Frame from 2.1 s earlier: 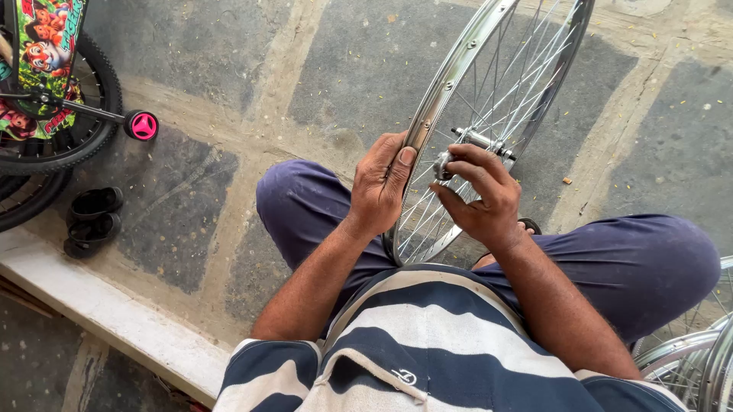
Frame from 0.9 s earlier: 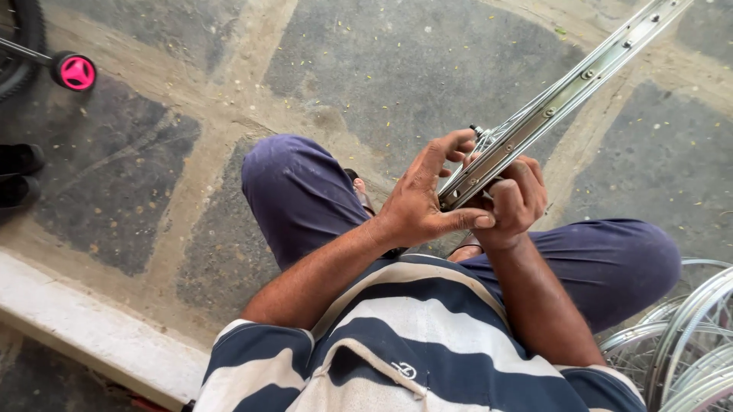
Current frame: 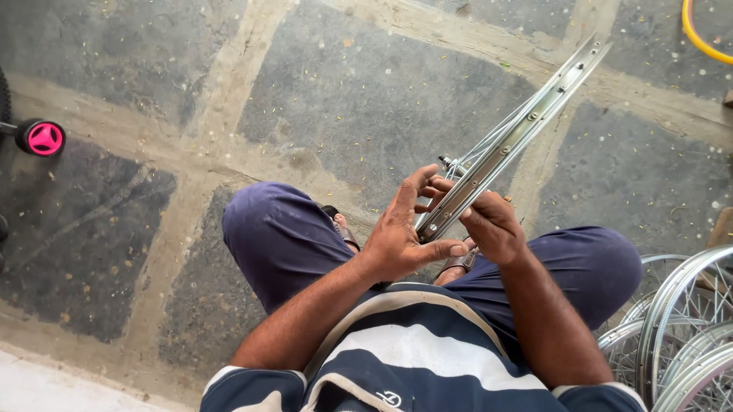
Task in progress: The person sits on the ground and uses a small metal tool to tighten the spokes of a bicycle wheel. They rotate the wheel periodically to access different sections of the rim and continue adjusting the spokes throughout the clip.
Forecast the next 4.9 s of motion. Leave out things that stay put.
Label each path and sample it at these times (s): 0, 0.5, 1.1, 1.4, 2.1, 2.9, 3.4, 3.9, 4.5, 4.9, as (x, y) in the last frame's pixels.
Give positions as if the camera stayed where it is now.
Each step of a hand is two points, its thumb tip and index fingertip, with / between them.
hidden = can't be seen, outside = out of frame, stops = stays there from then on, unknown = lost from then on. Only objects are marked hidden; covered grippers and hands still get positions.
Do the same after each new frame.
silver spoked bicycle wheel: (498, 154) (494, 162) (495, 167) (493, 163) (503, 166) (506, 167) (497, 161) (497, 165) (498, 166) (494, 160)
left hand: (459, 252)/(433, 165) (462, 255)/(436, 167) (463, 260)/(433, 168) (462, 255)/(434, 167) (459, 246)/(468, 173) (465, 257)/(446, 168) (513, 209)/(514, 108) (433, 253)/(446, 188) (457, 254)/(451, 166) (448, 233)/(462, 151)
right hand: (463, 215)/(443, 190) (440, 217)/(468, 212) (469, 231)/(440, 204) (447, 221)/(456, 204) (476, 217)/(485, 201) (464, 210)/(460, 180) (483, 203)/(484, 198) (465, 223)/(471, 207) (474, 222)/(468, 202) (495, 211)/(503, 194)

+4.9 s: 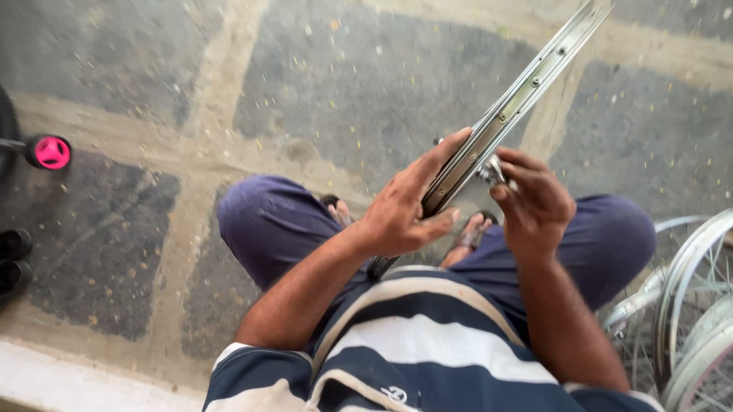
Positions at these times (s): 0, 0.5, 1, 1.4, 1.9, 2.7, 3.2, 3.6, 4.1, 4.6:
silver spoked bicycle wheel: (493, 137) (498, 145) (501, 147) (500, 146) (508, 145) (510, 149) (513, 147) (517, 149) (517, 148) (511, 145)
small metal spoke wrench: (491, 172) (493, 184) (495, 197) hidden hidden hidden hidden hidden (495, 210) hidden
left hand: (448, 217)/(457, 130) (461, 239)/(441, 150) (463, 244)/(438, 149) (496, 221)/(483, 111) (454, 232)/(454, 146) (450, 238)/(445, 154) (464, 246)/(450, 160) (464, 248)/(451, 161) (464, 249)/(448, 162) (515, 213)/(517, 93)
right hand: (497, 192)/(505, 173) (484, 205)/(483, 188) (478, 165)/(496, 153) (479, 202)/(488, 191) (492, 196)/(492, 172) (493, 186)/(478, 175) (462, 187)/(485, 181) (466, 193)/(483, 162) (477, 192)/(491, 185) (516, 215)/(486, 181)

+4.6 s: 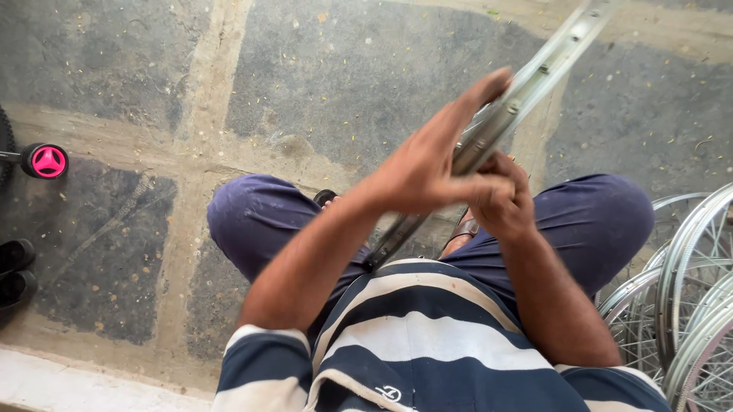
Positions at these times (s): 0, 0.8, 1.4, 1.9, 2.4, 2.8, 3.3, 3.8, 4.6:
silver spoked bicycle wheel: (493, 128) (485, 127) (477, 126) (491, 132) (476, 129) (488, 126) (487, 130) (477, 122) (479, 130)
small metal spoke wrench: hidden hidden (480, 171) (480, 168) (480, 164) (477, 169) (472, 175) (467, 181) hidden
left hand: (499, 198)/(492, 75) (442, 231)/(430, 145) (438, 217)/(441, 127) (442, 236)/(421, 147) (463, 178)/(477, 70) (437, 219)/(431, 135) (512, 177)/(490, 63) (447, 203)/(449, 118) (455, 223)/(423, 139)
right hand: (504, 199)/(472, 167) (482, 185)/(472, 163) (482, 193)/(488, 174) (482, 193)/(471, 176) (495, 168)/(496, 156) (483, 158)/(467, 148) (452, 198)/(462, 176) (478, 194)/(478, 179) (437, 181)/(464, 169)

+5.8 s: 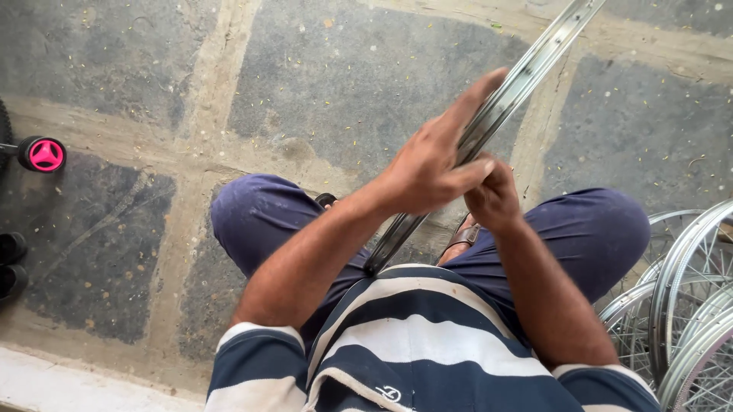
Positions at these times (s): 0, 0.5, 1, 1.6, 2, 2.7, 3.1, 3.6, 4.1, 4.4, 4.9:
silver spoked bicycle wheel: (481, 128) (493, 149) (491, 154) (494, 158) (502, 154) (486, 157) (484, 158) (493, 152) (500, 153) (496, 157) (490, 155)
left hand: (484, 167)/(496, 63) (462, 240)/(439, 153) (453, 246)/(432, 157) (457, 252)/(435, 158) (460, 248)/(440, 156) (491, 212)/(483, 109) (452, 234)/(457, 147) (453, 248)/(431, 149) (453, 254)/(431, 154) (457, 257)/(428, 155) (449, 251)/(422, 155)
right hand: (467, 181)/(465, 182) (492, 187)/(473, 173) (439, 197)/(439, 174) (464, 219)/(467, 178) (447, 209)/(447, 181) (447, 214)/(464, 195) (470, 198)/(471, 182) (472, 184)/(448, 179) (437, 193)/(441, 174) (461, 204)/(464, 169) (442, 199)/(453, 171)

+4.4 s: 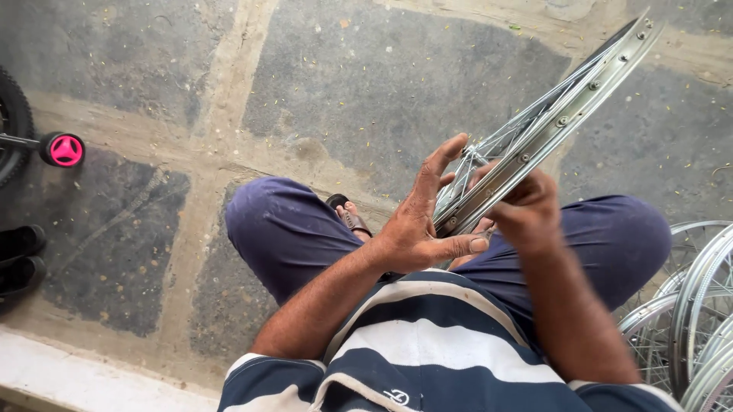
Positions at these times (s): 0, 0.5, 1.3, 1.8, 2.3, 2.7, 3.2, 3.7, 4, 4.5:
silver spoked bicycle wheel: (521, 143) (514, 141) (503, 136) (511, 133) (511, 135) (509, 133) (502, 136) (508, 138) stops
left hand: (481, 248)/(449, 143) (472, 242)/(443, 144) (515, 168)/(517, 61) (476, 226)/(457, 137) (481, 235)/(455, 139) (475, 234)/(446, 137) (517, 179)/(502, 55) (459, 229)/(448, 144) (468, 236)/(446, 148) (487, 247)/(456, 146)
right hand: (484, 193)/(486, 157) (463, 189)/(476, 159) (478, 183)/(476, 190) (504, 169)/(492, 158) (504, 186)/(486, 162) (478, 199)/(458, 172) (496, 181)/(500, 180) (498, 182)/(485, 172) (456, 185)/(484, 175) (504, 201)/(472, 172)

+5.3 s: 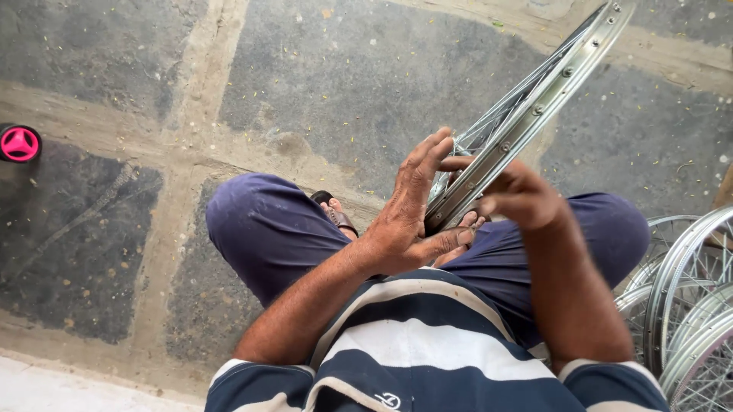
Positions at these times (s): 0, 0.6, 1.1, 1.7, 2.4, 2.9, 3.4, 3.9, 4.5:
small metal spoke wrench: hidden (494, 194) hidden hidden hidden (489, 173) (486, 183) hidden hidden
left hand: (471, 238)/(445, 143) (473, 240)/(448, 144) (470, 240)/(439, 147) (472, 237)/(443, 143) (466, 234)/(438, 137) (476, 204)/(483, 110) (472, 235)/(448, 137) (472, 240)/(444, 137) (473, 240)/(442, 138)
right hand: (478, 198)/(456, 170) (495, 209)/(490, 181) (450, 188)/(471, 167) (436, 186)/(436, 159) (463, 196)/(458, 166) (493, 193)/(497, 174) (488, 194)/(484, 159) (472, 198)/(483, 177) (461, 172)/(488, 152)

